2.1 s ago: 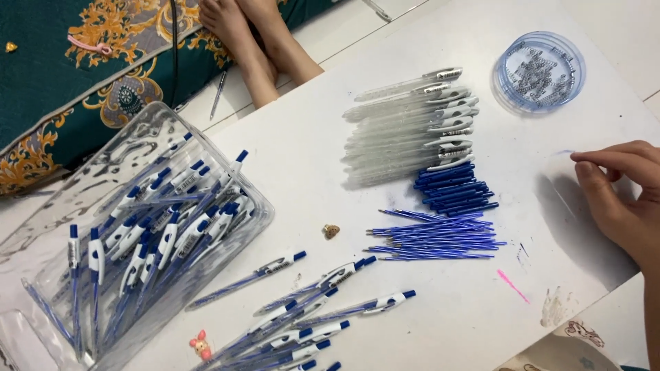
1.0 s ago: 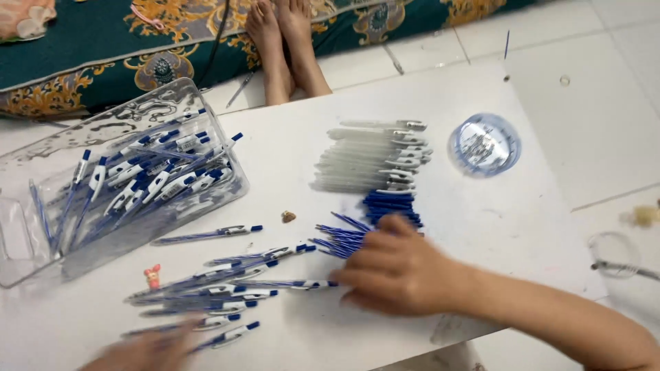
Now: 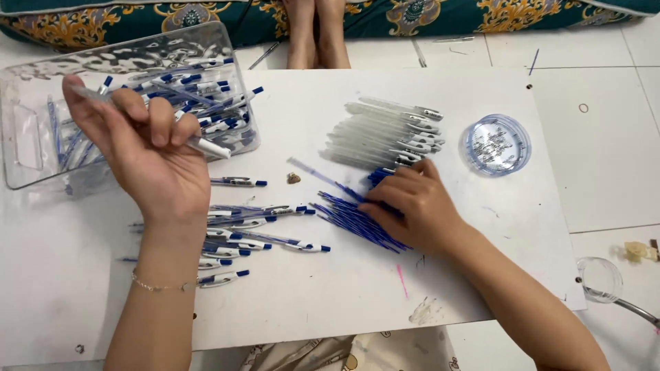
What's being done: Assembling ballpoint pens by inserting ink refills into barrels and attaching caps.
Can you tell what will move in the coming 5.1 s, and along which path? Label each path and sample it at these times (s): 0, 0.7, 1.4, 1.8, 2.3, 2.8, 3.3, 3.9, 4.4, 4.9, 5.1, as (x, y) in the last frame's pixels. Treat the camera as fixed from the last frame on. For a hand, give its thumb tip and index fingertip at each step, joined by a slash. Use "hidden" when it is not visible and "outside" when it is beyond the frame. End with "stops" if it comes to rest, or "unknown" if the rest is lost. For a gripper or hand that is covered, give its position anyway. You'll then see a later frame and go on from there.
clear pen with white clip: (155, 124) (252, 153) (312, 170) (297, 158) (321, 214) (336, 214) (353, 215) (383, 155) hidden hidden hidden
clear pen with white clip: (263, 212) (263, 212) (263, 212) (263, 212) (263, 212) (263, 212) (263, 212) (263, 212) (272, 205) (315, 189) (336, 199)
blue ink refill: (325, 178) (296, 139) (348, 188) (354, 238) (365, 254) hidden hidden hidden hidden hidden hidden
left hand: (100, 105)/(74, 78) (273, 120)/(278, 119) (339, 177)/(334, 172) (325, 170)/(314, 165) (358, 233)/(357, 204) (346, 213)/(354, 215) (351, 198)/(356, 201) (264, 206)/(263, 186) (259, 213)/(269, 201) (302, 196)/(303, 195) (315, 201)/(331, 192)
right hand: (363, 207)/(369, 204) (391, 178)/(396, 175) (372, 203)/(376, 204) (368, 217)/(383, 215) (405, 179)/(410, 186) (412, 165)/(424, 178) (357, 229)/(357, 198) (425, 145)/(416, 136) (412, 143)/(410, 136) (364, 206)/(365, 183) (370, 200)/(371, 189)

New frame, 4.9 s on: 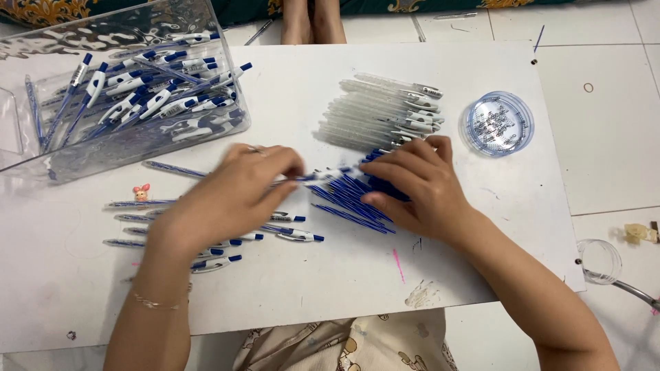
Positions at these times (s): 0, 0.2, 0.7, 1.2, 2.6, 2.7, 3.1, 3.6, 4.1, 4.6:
clear pen with white clip: (309, 178) (331, 189) (262, 147) (272, 156) (302, 179) (318, 200) (325, 177) (336, 177) (371, 139) hidden
clear pen with white clip: (270, 216) (270, 216) (270, 216) (270, 216) (270, 216) (270, 216) (270, 216) (270, 216) (270, 216) (321, 198)
left hand: (295, 186)/(297, 185) (310, 192)/(326, 182) (247, 152)/(282, 139) (286, 160)/(290, 156) (312, 170)/(324, 166) (324, 191)/(339, 187) (336, 190)/(343, 160) (338, 183)/(345, 172) (259, 217)/(264, 194) (323, 200)/(332, 191)
right hand: (361, 195)/(362, 171) (367, 189)/(369, 178) (410, 149)/(413, 151) (411, 154)/(411, 155) (365, 217)/(380, 198) (367, 217)/(363, 187) (425, 145)/(421, 153) (387, 177)/(387, 148) (412, 123)/(411, 120) (366, 197)/(366, 180)

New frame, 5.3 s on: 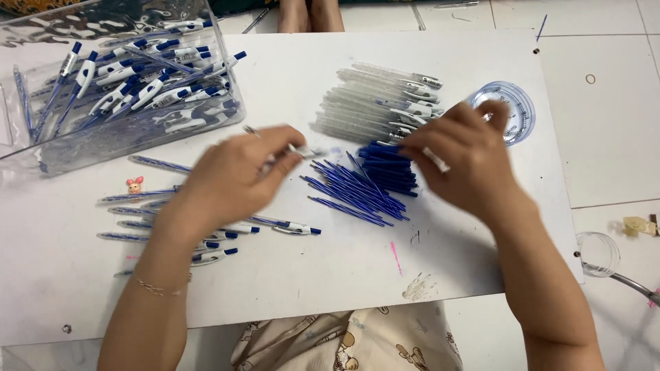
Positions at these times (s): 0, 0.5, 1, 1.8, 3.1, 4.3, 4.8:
clear pen with white clip: (287, 147) (298, 155) (306, 156) (273, 134) (307, 139) (372, 138) hidden
left hand: (296, 157)/(304, 148) (303, 157)/(306, 151) (331, 165)/(338, 167) (290, 137)/(306, 127) (336, 154)/(343, 152) (322, 190)/(322, 150) (299, 221)/(295, 221)
right hand: (401, 143)/(402, 148) (408, 153)/(410, 150) (369, 192)/(371, 189) (381, 199)/(393, 201) (374, 178)/(375, 153) (408, 125)/(407, 129) (403, 125)/(405, 124)

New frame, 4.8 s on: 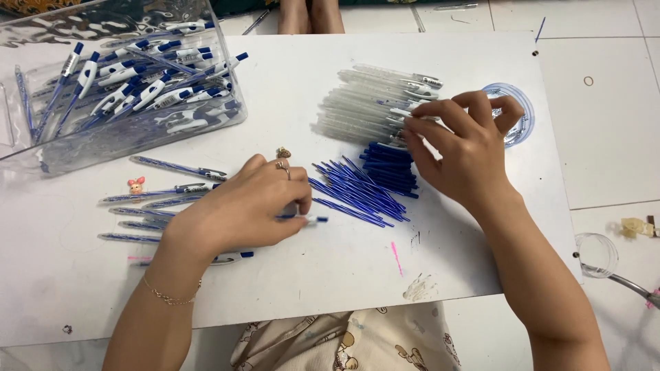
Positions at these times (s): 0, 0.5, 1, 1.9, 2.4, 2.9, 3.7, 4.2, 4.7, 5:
clear pen with white clip: (284, 217) (308, 182) (300, 170) (174, 101) (303, 184) (279, 170) (363, 142) stops
clear pen with white clip: hidden hidden hidden (216, 230) (216, 230) (216, 230) (216, 230) (216, 230) (320, 186) (309, 180)
left hand: (299, 220)/(295, 220) (304, 180)/(335, 167) (301, 167)/(342, 162) (250, 104)/(265, 105) (360, 194)/(373, 204) (325, 173)/(337, 193) (249, 194)/(266, 165) (238, 189)/(236, 174) (314, 186)/(317, 178) (310, 177)/(315, 170)
right hand: (403, 125)/(405, 124) (383, 173)/(385, 172) (390, 177)/(391, 160) (401, 203)/(415, 207) (378, 183)/(358, 222) (483, 115)/(493, 112) (406, 131)/(401, 128) (395, 140)/(389, 136) (378, 183)/(377, 182) (377, 191)/(373, 176)

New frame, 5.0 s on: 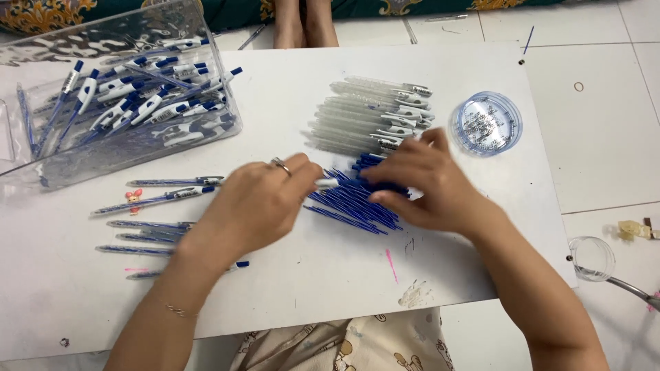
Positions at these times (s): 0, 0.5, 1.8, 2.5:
clear pen with white clip: (304, 184) (308, 195) (221, 128) (268, 160)
left hand: (306, 182)/(310, 175) (305, 190)/(307, 185) (253, 131)/(296, 133) (321, 167)/(335, 166)
right hand: (371, 195)/(368, 180) (371, 191)/(369, 188) (397, 205)/(404, 204) (385, 165)/(366, 174)

